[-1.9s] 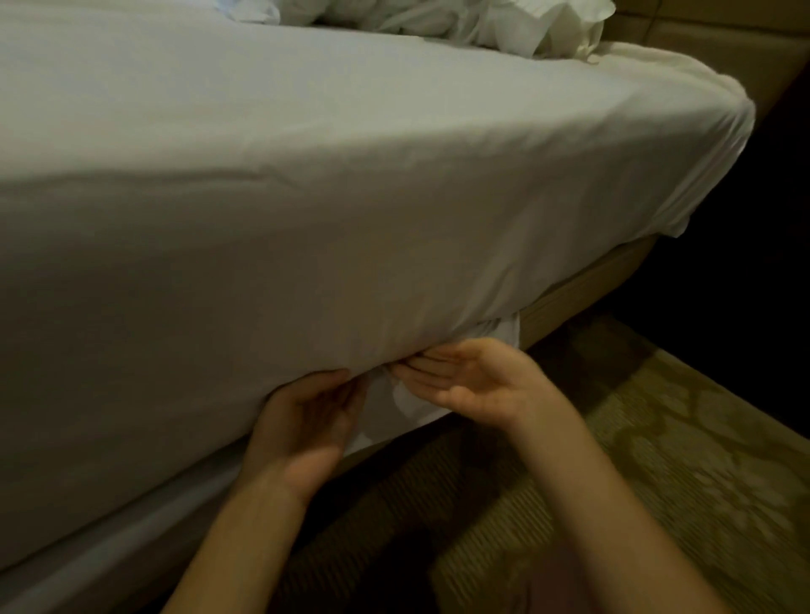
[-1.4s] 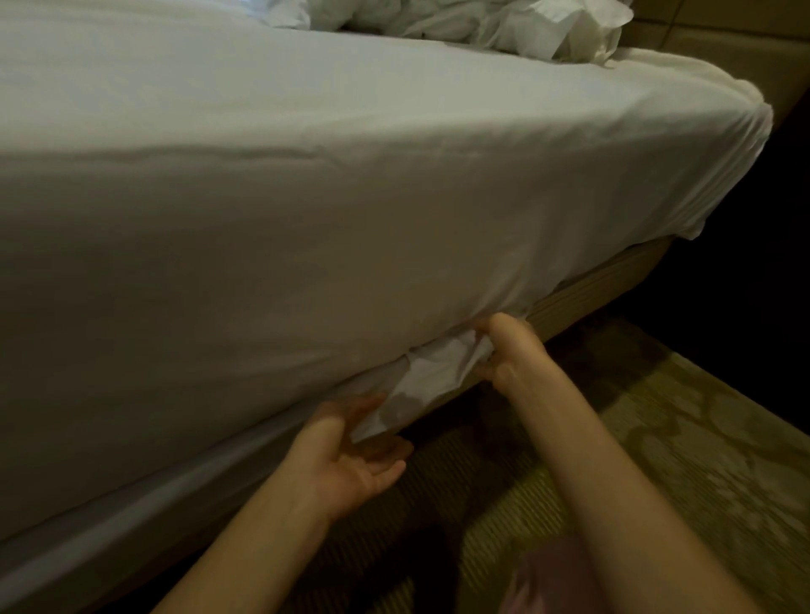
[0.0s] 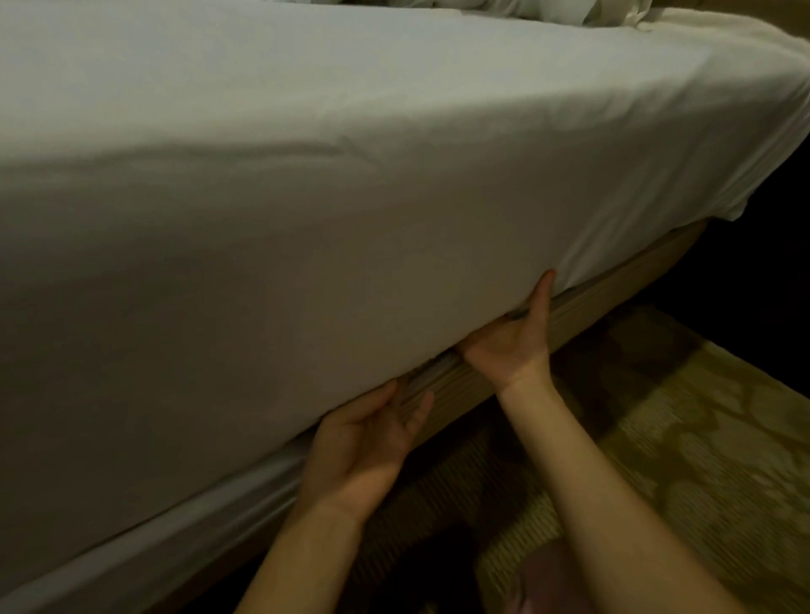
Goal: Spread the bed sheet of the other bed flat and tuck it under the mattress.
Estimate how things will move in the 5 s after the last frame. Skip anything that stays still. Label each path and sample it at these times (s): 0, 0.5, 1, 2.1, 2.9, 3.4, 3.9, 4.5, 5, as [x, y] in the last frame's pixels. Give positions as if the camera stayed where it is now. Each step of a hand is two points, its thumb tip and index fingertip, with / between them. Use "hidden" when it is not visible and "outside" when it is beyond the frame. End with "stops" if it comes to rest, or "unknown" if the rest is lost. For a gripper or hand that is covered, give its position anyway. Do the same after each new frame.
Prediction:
white bed sheet: [367, 203] [386, 201] [378, 207] outside outside outside outside outside outside
left hand: [403, 400]/[382, 346] [414, 419]/[389, 371] [397, 407]/[395, 380] outside outside outside outside outside outside
right hand: [545, 256]/[471, 271] [603, 271]/[560, 299] [578, 267]/[532, 269] [224, 505]/[221, 507] [156, 555]/[131, 566] [123, 555]/[143, 510] outside/[44, 416] outside/[93, 435] outside/[12, 574]

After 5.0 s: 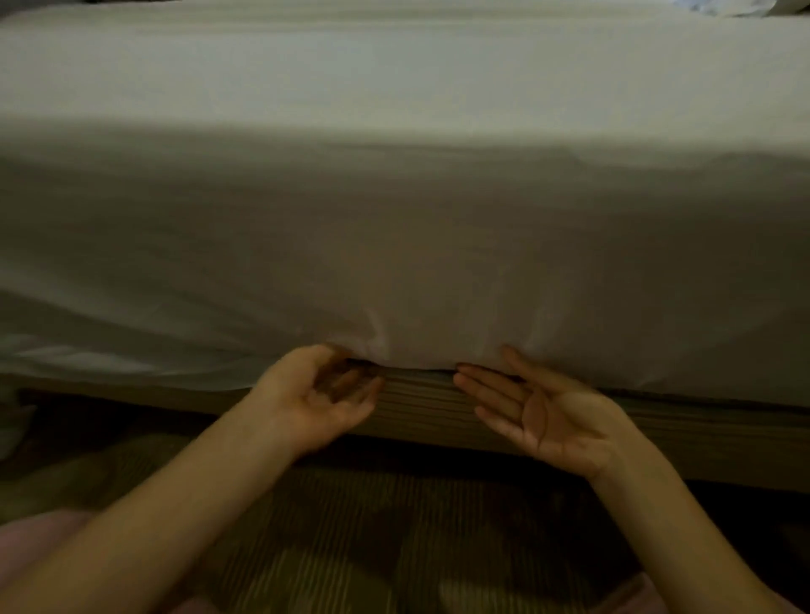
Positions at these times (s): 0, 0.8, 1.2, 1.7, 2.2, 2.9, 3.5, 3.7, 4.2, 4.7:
white bed sheet: [405, 196] [147, 187] [133, 187] [99, 195] [95, 192] [62, 178] [64, 175] [91, 172] [73, 178] [98, 165]
left hand: [361, 351]/[367, 350] [159, 358]/[171, 361] [88, 337]/[65, 346] [60, 339]/[31, 337] [38, 347]/[16, 349] outside/[66, 292] outside/[75, 274] outside/[82, 262] outside/[68, 296] outside
right hand: [513, 358]/[472, 353] [289, 339]/[286, 335] [235, 359]/[232, 348] [120, 350]/[103, 345] [96, 340]/[106, 330] [102, 303]/[199, 308] [130, 278]/[205, 273] [192, 286]/[215, 270] [189, 319]/[190, 328] [45, 330]/[23, 324]

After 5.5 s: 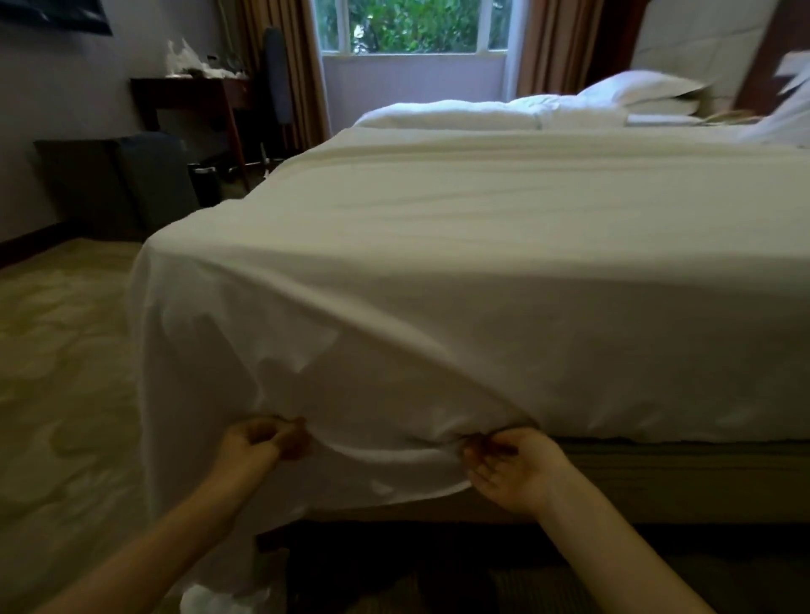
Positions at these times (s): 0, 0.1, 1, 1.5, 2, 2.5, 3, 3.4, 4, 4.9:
white bed sheet: [468, 272] [463, 274] [433, 284] [440, 283] [443, 275] [430, 279] [411, 268] [422, 268] [414, 275] [416, 275]
left hand: [304, 423]/[308, 444] [287, 424]/[292, 446] [310, 408]/[316, 421] [310, 410]/[304, 438] [291, 420]/[280, 447] [320, 406]/[352, 407] [311, 361]/[313, 366] [260, 416]/[288, 388] [207, 417]/[216, 399] [186, 386]/[196, 359]
right hand: [484, 441]/[477, 441] [478, 434]/[467, 434] [446, 423]/[436, 426] [443, 438]/[438, 435] [463, 435]/[457, 424] [476, 407]/[480, 394] [480, 373]/[468, 343] [484, 403]/[477, 370] [340, 443]/[347, 407] [329, 429]/[348, 393]

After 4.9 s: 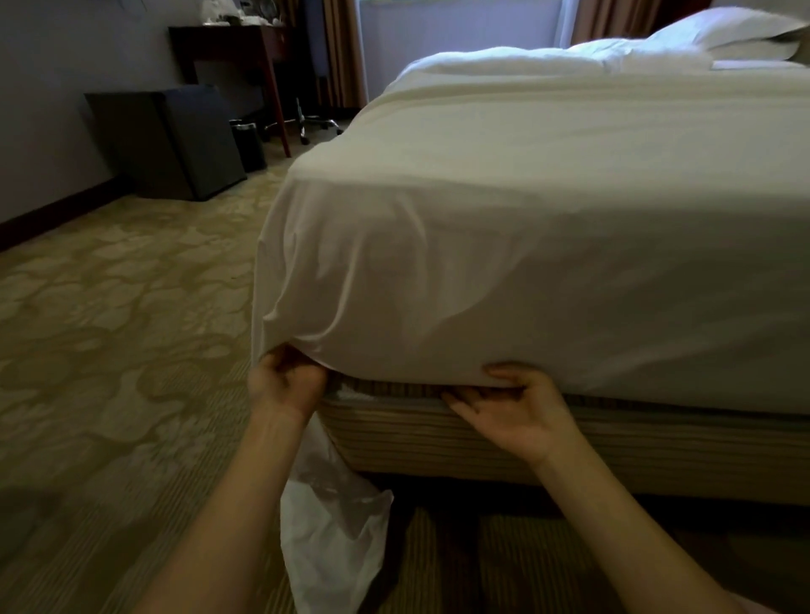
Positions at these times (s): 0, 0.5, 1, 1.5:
white bed sheet: [538, 228] [595, 231] stops
left hand: [301, 339]/[307, 312] [258, 428]/[273, 413] [453, 74]/[458, 84] [436, 126]/[418, 137]
right hand: [486, 389]/[475, 353] [531, 418]/[507, 423] [482, 65]/[483, 89] [467, 126]/[480, 139]

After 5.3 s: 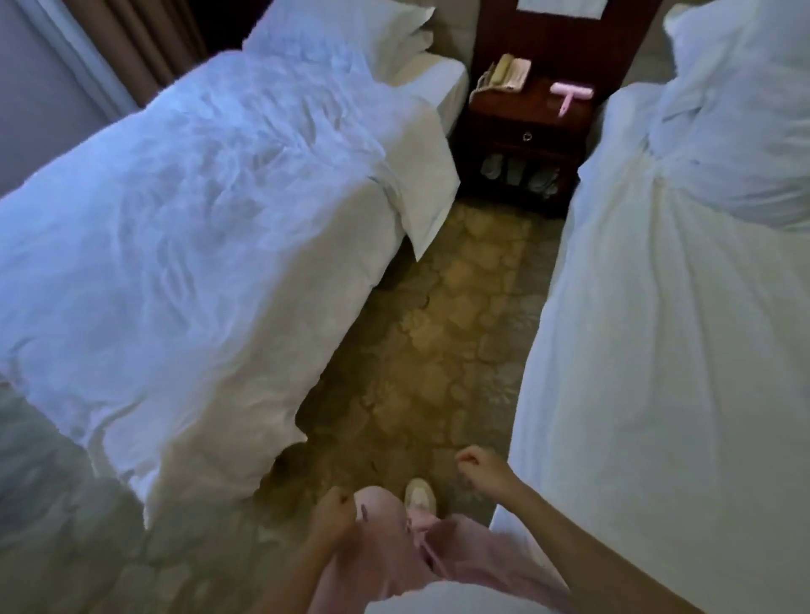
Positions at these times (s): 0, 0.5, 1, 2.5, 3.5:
white bed sheet: [677, 392] [677, 392] [722, 426] [702, 451] [687, 418]
right hand: [458, 460]/[451, 463] [567, 569]/[566, 562] [530, 570]/[563, 594] [493, 602]/[494, 596] [478, 571]/[479, 574]

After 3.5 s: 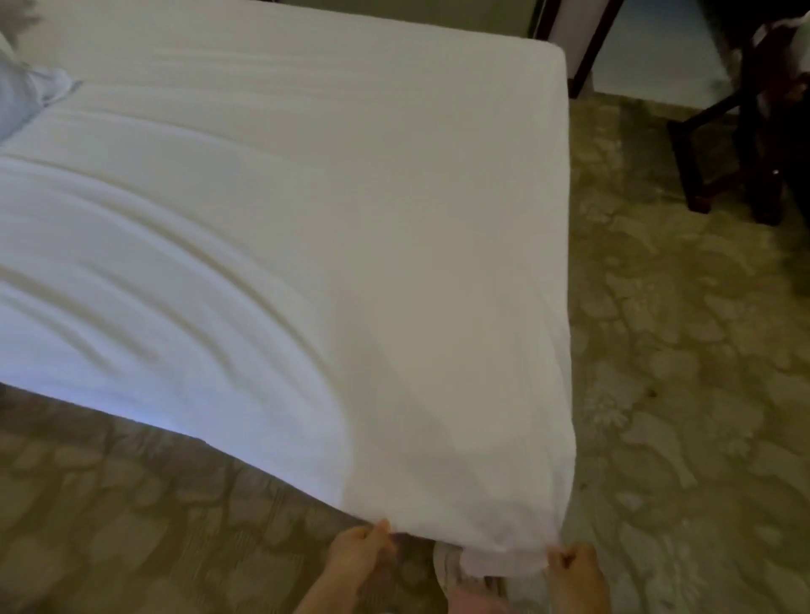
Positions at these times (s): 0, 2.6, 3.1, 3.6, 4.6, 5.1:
white bed sheet: [304, 260] hidden hidden outside [75, 263] [18, 240]

